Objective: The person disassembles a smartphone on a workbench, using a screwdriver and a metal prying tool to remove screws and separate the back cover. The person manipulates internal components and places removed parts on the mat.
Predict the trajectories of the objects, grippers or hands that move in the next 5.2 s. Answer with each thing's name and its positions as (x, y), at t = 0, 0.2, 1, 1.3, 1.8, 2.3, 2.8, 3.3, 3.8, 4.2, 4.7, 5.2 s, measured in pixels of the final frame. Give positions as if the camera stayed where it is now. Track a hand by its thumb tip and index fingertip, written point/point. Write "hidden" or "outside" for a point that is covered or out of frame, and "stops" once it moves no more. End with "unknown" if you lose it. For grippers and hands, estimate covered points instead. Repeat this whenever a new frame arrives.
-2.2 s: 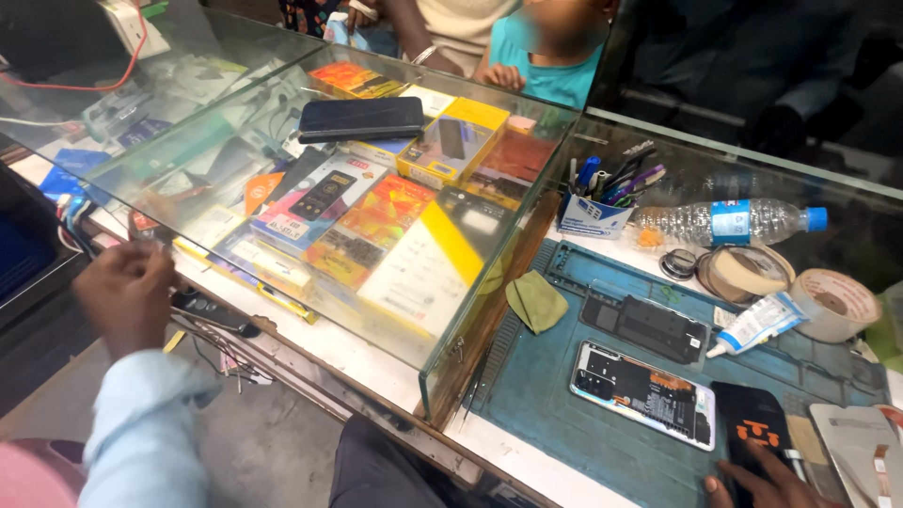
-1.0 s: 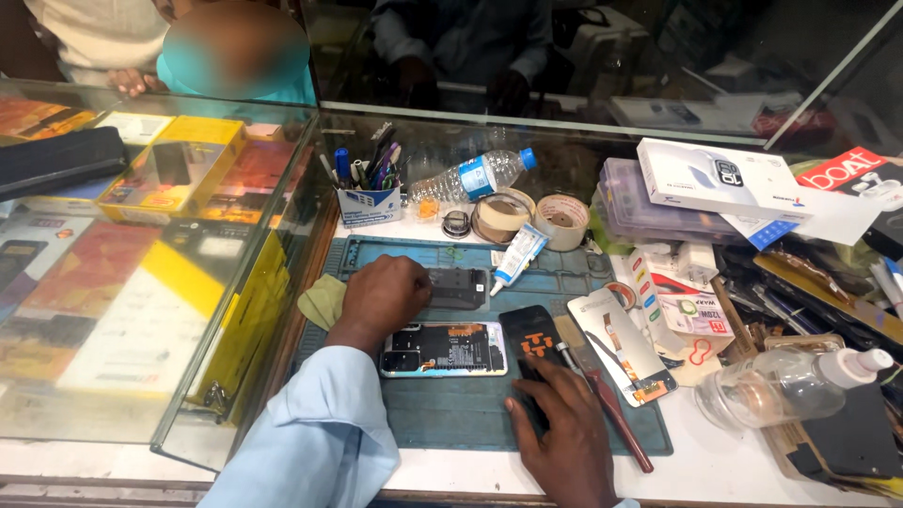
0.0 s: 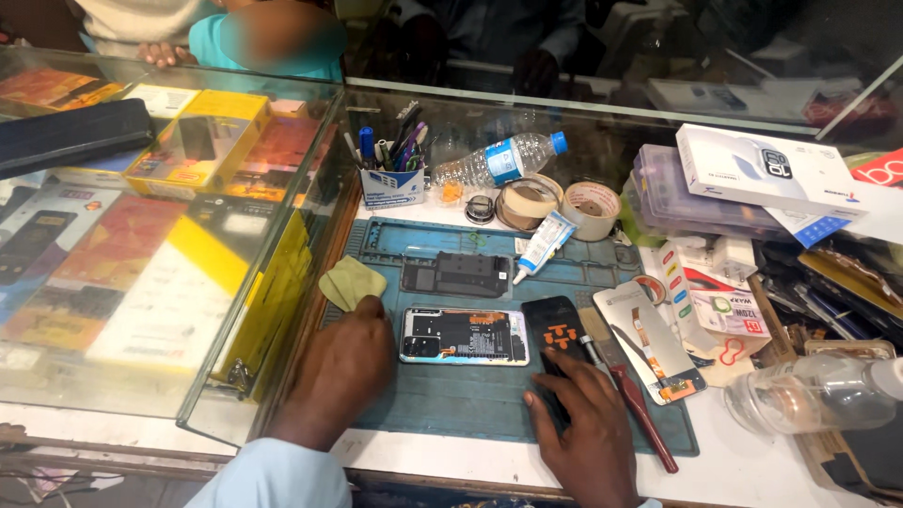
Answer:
grey precision screwdriver: (598, 361) (598, 361) (598, 361) (598, 361) (598, 361) (598, 361) (606, 378) (606, 377) (589, 354) (613, 367) stops
left hand: (375, 333)/(375, 329) (380, 340)/(381, 340) (353, 368)/(314, 303) (344, 368)/(294, 300) (352, 379)/(285, 316) (394, 445)/(384, 412) (455, 377)/(445, 298) (454, 391)/(457, 297) (457, 419)/(460, 319) (455, 422)/(446, 317) (441, 421)/(428, 326) (437, 416)/(423, 331)
right hand: (532, 399)/(539, 380) (527, 390)/(535, 372) (346, 331)/(336, 302) (327, 322)/(295, 286) (322, 330)/(279, 296) (364, 349)/(357, 308) (623, 412)/(631, 384) (626, 403)/(622, 375) (598, 374)/(608, 366) (604, 374)/(630, 338) (594, 380)/(649, 341) (602, 375)/(663, 337)

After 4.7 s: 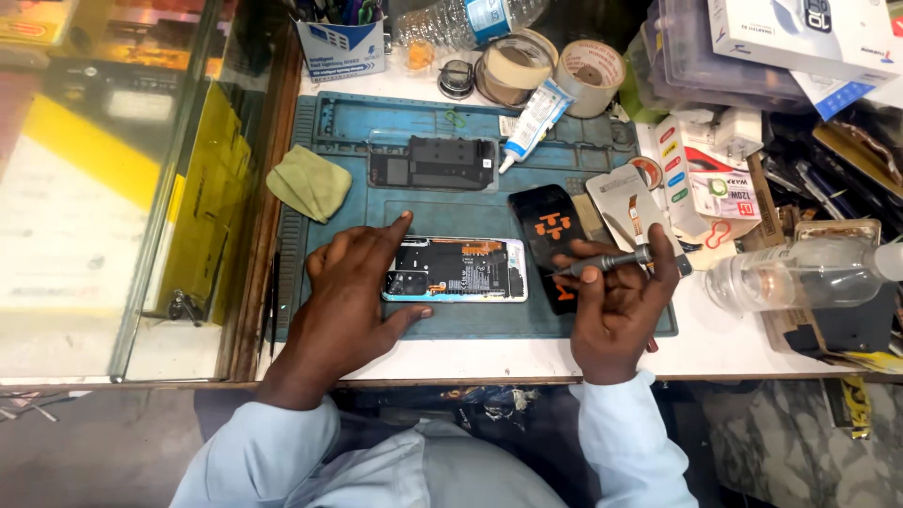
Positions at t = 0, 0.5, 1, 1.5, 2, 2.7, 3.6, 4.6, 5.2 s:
grey precision screwdriver: (610, 261) (611, 260) (603, 259) (521, 268) (515, 270) (515, 274) (524, 276) (607, 255) (588, 271)
left hand: (423, 317)/(403, 216) (418, 314)/(397, 222) (389, 313)/(383, 277) (385, 309)/(379, 302) (382, 310)/(380, 304) (407, 323)/(403, 318) (337, 311)/(345, 297) (351, 249)/(351, 237) (428, 313)/(408, 226)
right hand: (588, 271)/(656, 230) (597, 264)/(670, 224) (590, 264)/(637, 218) (526, 284)/(518, 237) (518, 287)/(510, 247) (481, 311)/(506, 255) (502, 295)/(519, 256) (581, 258)/(597, 233) (572, 279)/(589, 250)

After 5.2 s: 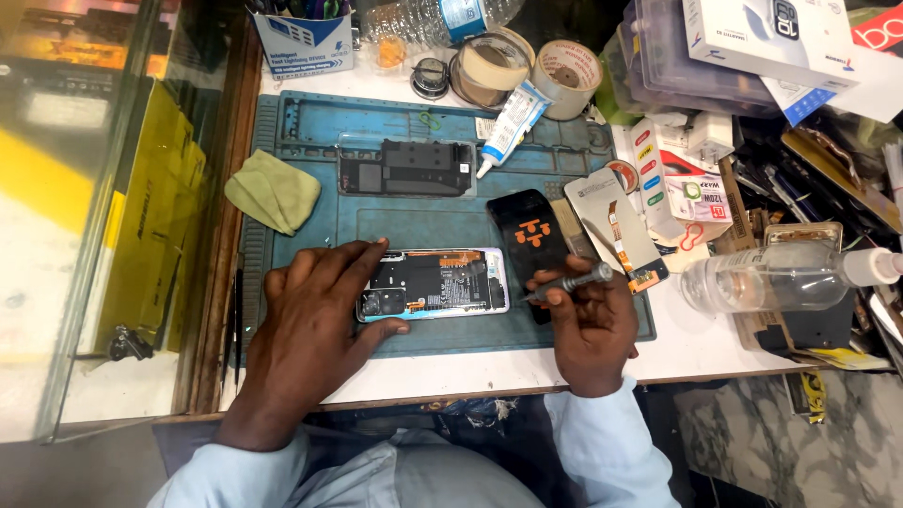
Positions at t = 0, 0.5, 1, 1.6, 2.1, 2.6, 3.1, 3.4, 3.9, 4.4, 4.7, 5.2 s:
grey precision screwdriver: (570, 284) (560, 291) (558, 282) (548, 294) (539, 291) (535, 297) (526, 297) (537, 294) (535, 299) (540, 293) stops
right hand: (554, 291)/(571, 261) (541, 301)/(556, 274) (539, 294)/(557, 265) (528, 303)/(548, 276) (522, 304)/(541, 279) (519, 311)/(555, 270) (515, 314)/(530, 278) (519, 306)/(542, 259) (524, 314)/(537, 266) (523, 303)/(542, 242) (541, 308)/(544, 243) (545, 310)/(535, 252)

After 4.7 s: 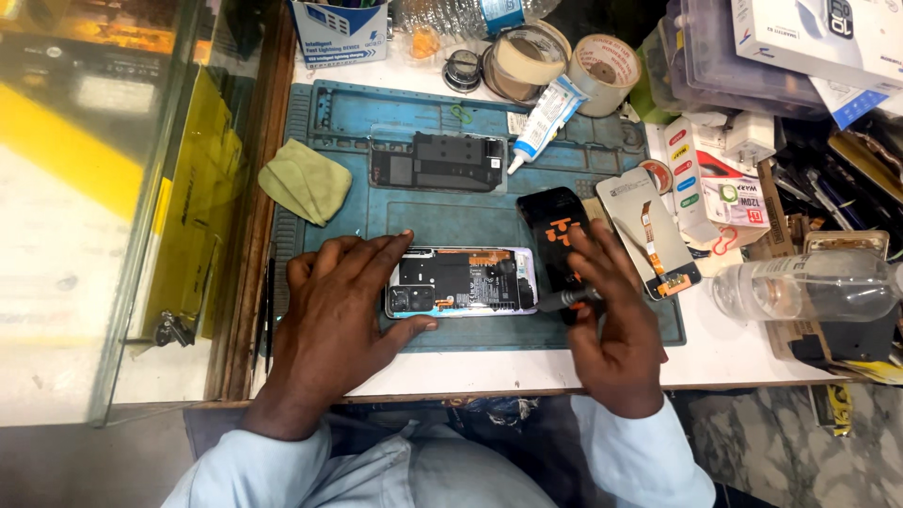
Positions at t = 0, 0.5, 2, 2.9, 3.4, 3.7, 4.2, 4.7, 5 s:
grey precision screwdriver: (567, 298) (565, 293) (564, 291) (576, 289) (604, 286) (582, 284) (569, 282) (569, 318) (569, 318)
red-handled brush: (600, 219) (600, 219) (600, 219) (600, 219) (600, 219) (600, 219) (600, 219) (675, 259) (719, 247)
right hand: (569, 310)/(577, 244) (572, 312)/(567, 253) (568, 309)/(553, 259) (562, 308)/(615, 231) (581, 294)/(632, 232) (560, 297)/(591, 242) (555, 283)/(568, 248) (660, 270)/(669, 250) (676, 251)/(697, 242)

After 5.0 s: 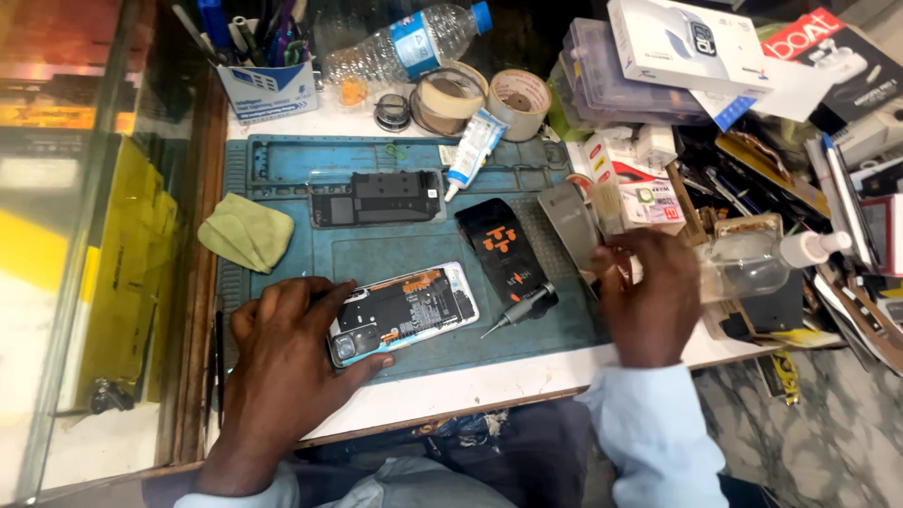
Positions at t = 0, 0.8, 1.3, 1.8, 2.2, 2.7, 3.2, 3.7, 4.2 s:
black phone display with orange markings: (505, 258) (576, 204) (571, 218) stops
silver-backed phone display with flex cable: (571, 229) (514, 245) stops
red-handled brush: (621, 243) (620, 261) (619, 273) stops
left hand: (382, 363)/(350, 283) (380, 366)/(345, 285) (375, 372)/(345, 284) (380, 377)/(350, 292) (382, 384)/(378, 345) (381, 365)/(340, 283) stops
right hand: (594, 251)/(610, 240) (567, 218)/(587, 191) (495, 252)/(500, 203) (502, 250)/(504, 211) (507, 297)/(506, 266) (500, 333)/(499, 307) (478, 289)/(467, 275) (457, 288)/(452, 281) (453, 289)/(456, 278)

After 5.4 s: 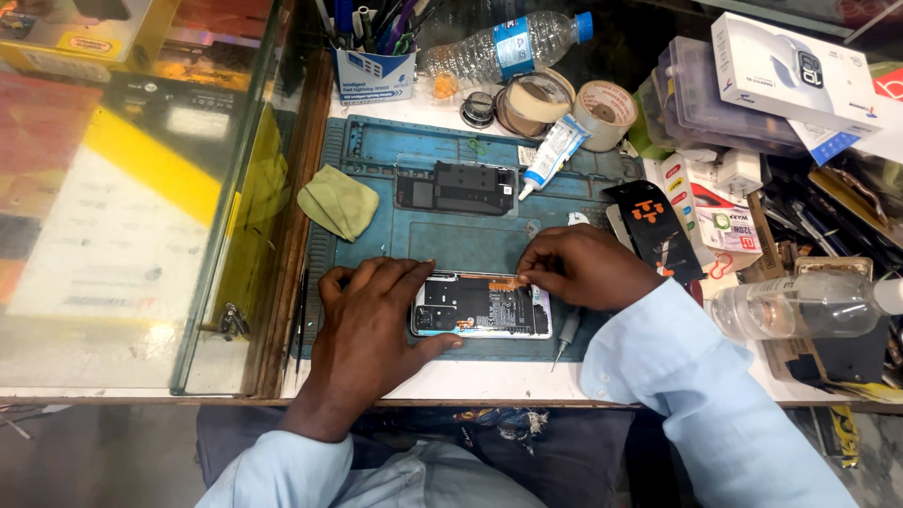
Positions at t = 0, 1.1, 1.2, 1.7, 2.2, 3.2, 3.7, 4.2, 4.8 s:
opened smartphone with exposed internals: (481, 305) (481, 305) (481, 305) (483, 305) (482, 303) (478, 288) (445, 303) (449, 312) (453, 312)
left hand: (454, 348)/(429, 263) (454, 352)/(433, 267) (455, 352)/(434, 265) (452, 363)/(422, 246) (426, 354)/(418, 263) (454, 315)/(423, 218) (386, 260)/(425, 213) (399, 260)/(446, 225) (397, 250)/(451, 211)
right hand: (529, 284)/(525, 276) (555, 254)/(559, 255) (557, 253)/(565, 256) (560, 293)/(558, 263) (532, 348)/(523, 265) (518, 352)/(545, 265) (475, 340)/(484, 268) (447, 310)/(425, 260) (451, 297)/(430, 243)

